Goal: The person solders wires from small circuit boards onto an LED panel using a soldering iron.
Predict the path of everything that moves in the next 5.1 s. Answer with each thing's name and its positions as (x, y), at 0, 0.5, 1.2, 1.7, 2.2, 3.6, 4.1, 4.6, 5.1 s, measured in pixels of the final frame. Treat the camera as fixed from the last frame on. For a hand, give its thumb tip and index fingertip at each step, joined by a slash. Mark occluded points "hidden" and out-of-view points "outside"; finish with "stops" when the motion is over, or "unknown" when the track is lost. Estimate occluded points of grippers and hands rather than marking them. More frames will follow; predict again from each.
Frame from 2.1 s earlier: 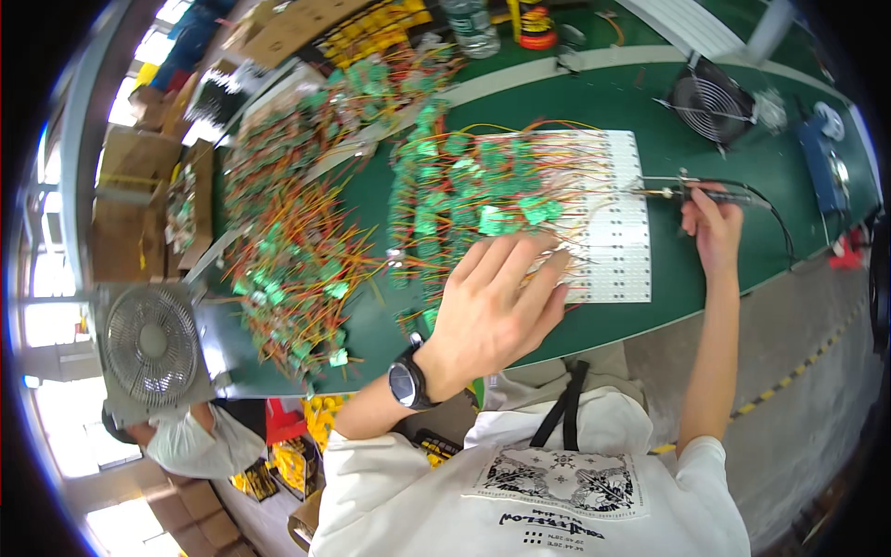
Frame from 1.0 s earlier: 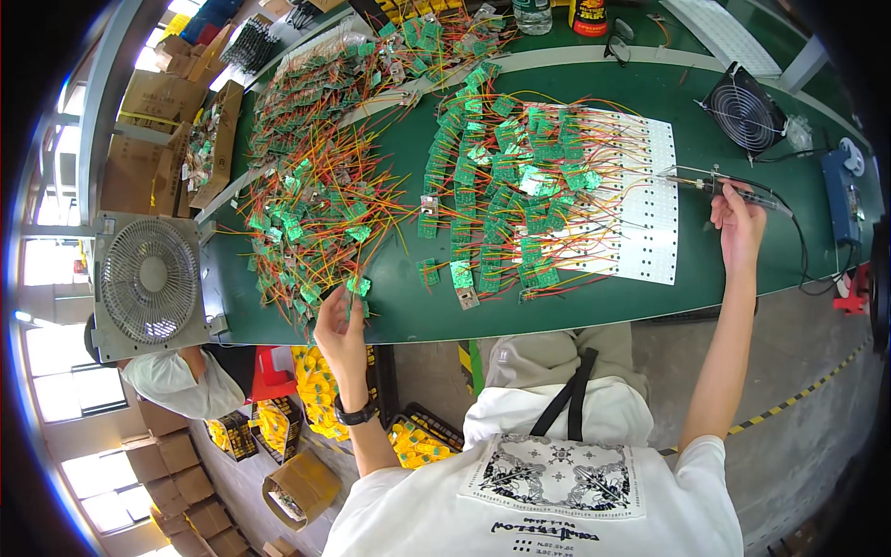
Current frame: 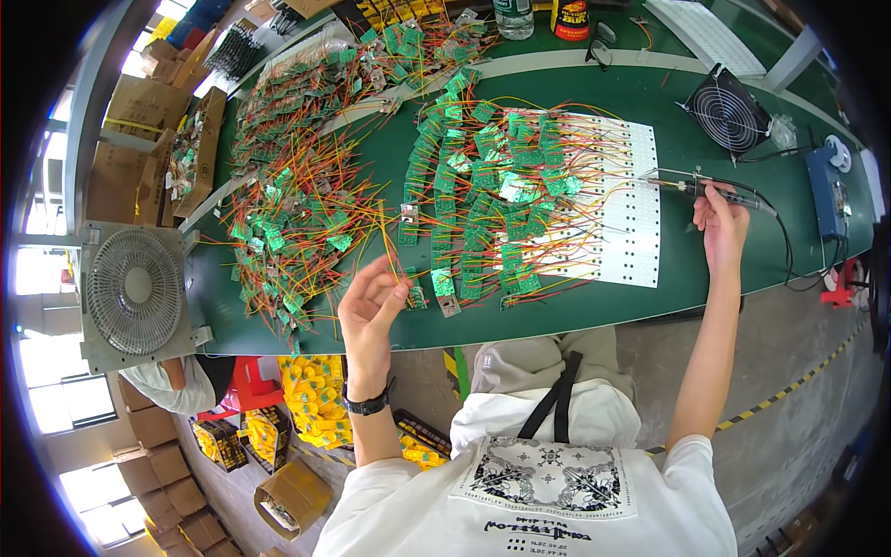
soldering iron: (713, 192) (707, 191) (718, 199) (707, 205) stops
small green circuit board with wires: (405, 281) hidden hidden (569, 157) (568, 160) (558, 167) (557, 169) (552, 171) (549, 173)
left hand: (403, 287)/(386, 255) (451, 196)/(440, 162) (620, 193)/(628, 187) (610, 204)/(615, 198) (603, 204)/(606, 199) stops
right hand: (710, 189)/(704, 180) (711, 189)/(705, 181) (712, 195)/(705, 186) (703, 203)/(700, 194) stops

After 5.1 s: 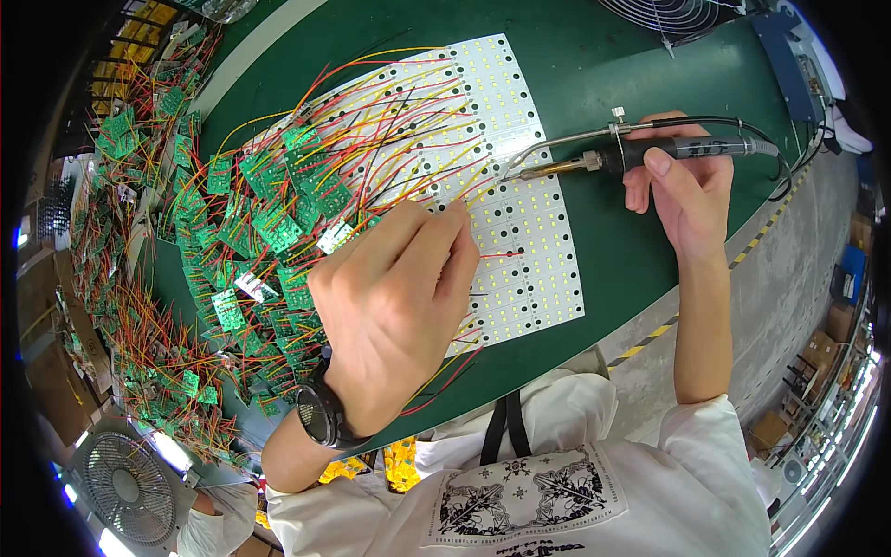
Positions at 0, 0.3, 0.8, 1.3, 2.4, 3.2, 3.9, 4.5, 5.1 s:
soldering iron: (645, 153) (643, 150) (642, 146) (645, 155) (648, 169) (657, 165) (651, 125) (653, 113) (649, 112)
small green circuit board with wires: (334, 237) (335, 239) (335, 239) (332, 236) (335, 240) (335, 235) (339, 263) stops
small green circuit board with wires: (264, 404) (264, 404) (264, 404) (264, 404) (264, 404) (264, 404) (264, 404) (256, 381) (279, 418)
left hand: (457, 227)/(454, 228) (467, 238)/(466, 220) (488, 272)/(486, 256) (469, 235)/(469, 225) (455, 229)/(466, 214) (452, 235)/(466, 217) (464, 364)/(458, 346) (255, 389)/(233, 380) (255, 427)/(261, 415)
right hand: (649, 153)/(633, 125) (645, 150)/(631, 125) (641, 145)/(624, 126) (647, 156)/(633, 128) (657, 172)/(644, 139) (663, 164)/(647, 134) (655, 124)/(638, 103) (657, 111)/(638, 91) (653, 110)/(634, 91)

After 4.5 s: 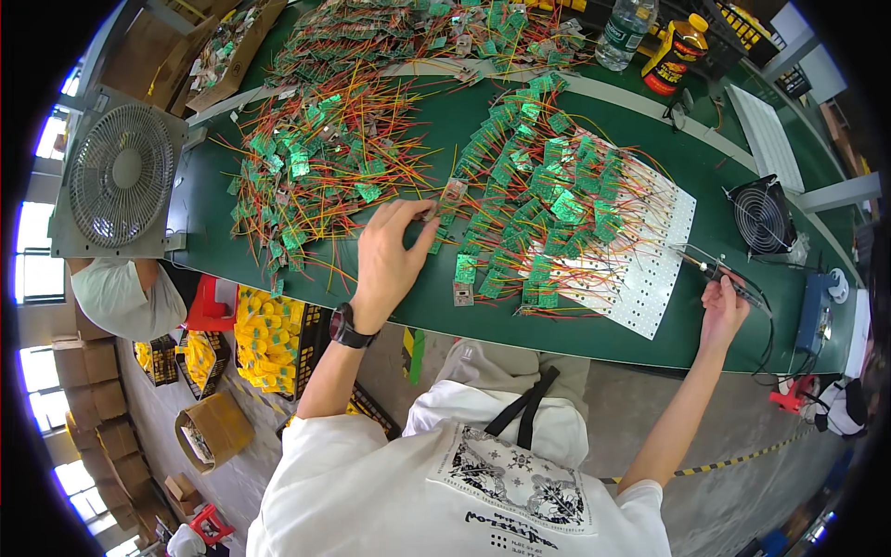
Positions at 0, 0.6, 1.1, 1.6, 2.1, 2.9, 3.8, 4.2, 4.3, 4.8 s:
soldering iron: (724, 278) (723, 277) (723, 277) (720, 275) (719, 278) (721, 282) (720, 281) (729, 291) (727, 294) (710, 294)
small green circuit board with wires: (426, 223) (405, 261) (463, 287) hidden hidden hidden (613, 214) stops
left hand: (431, 224)/(426, 202) (398, 243)/(402, 243) (454, 269)/(460, 266) (558, 264)/(565, 256) (653, 274)/(666, 266) (639, 267)/(642, 262) (635, 264)/(635, 260) (638, 266)/(640, 262) stops
right hand: (727, 277)/(723, 265) (725, 275)/(722, 264) (725, 276)/(721, 264) (722, 276)/(720, 264) (720, 278)/(717, 268) (720, 280)/(718, 270) (720, 281)/(721, 269) (729, 290)/(731, 280) (726, 293)/(727, 282) (712, 292)/(713, 282)

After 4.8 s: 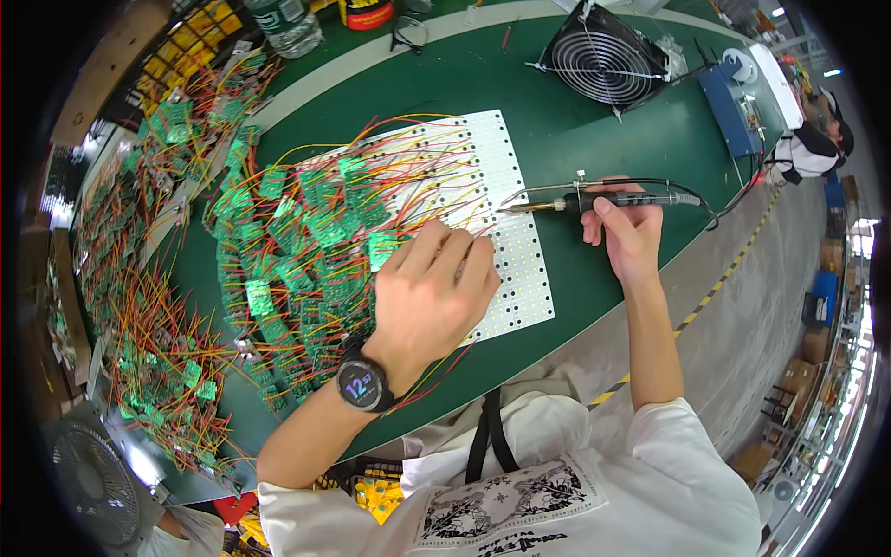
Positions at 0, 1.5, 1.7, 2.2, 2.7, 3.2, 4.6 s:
left hand: (477, 255)/(478, 257) (464, 257)/(473, 247) (465, 257)/(473, 248) (465, 256)/(473, 249) (466, 253)/(474, 249) (499, 280)/(500, 267) unknown
right hand: (596, 200)/(589, 184) (597, 214)/(593, 197) (595, 220)/(593, 200) (593, 220)/(591, 200) (606, 210)/(597, 192) (602, 202)/(592, 187) (594, 217)/(590, 199)

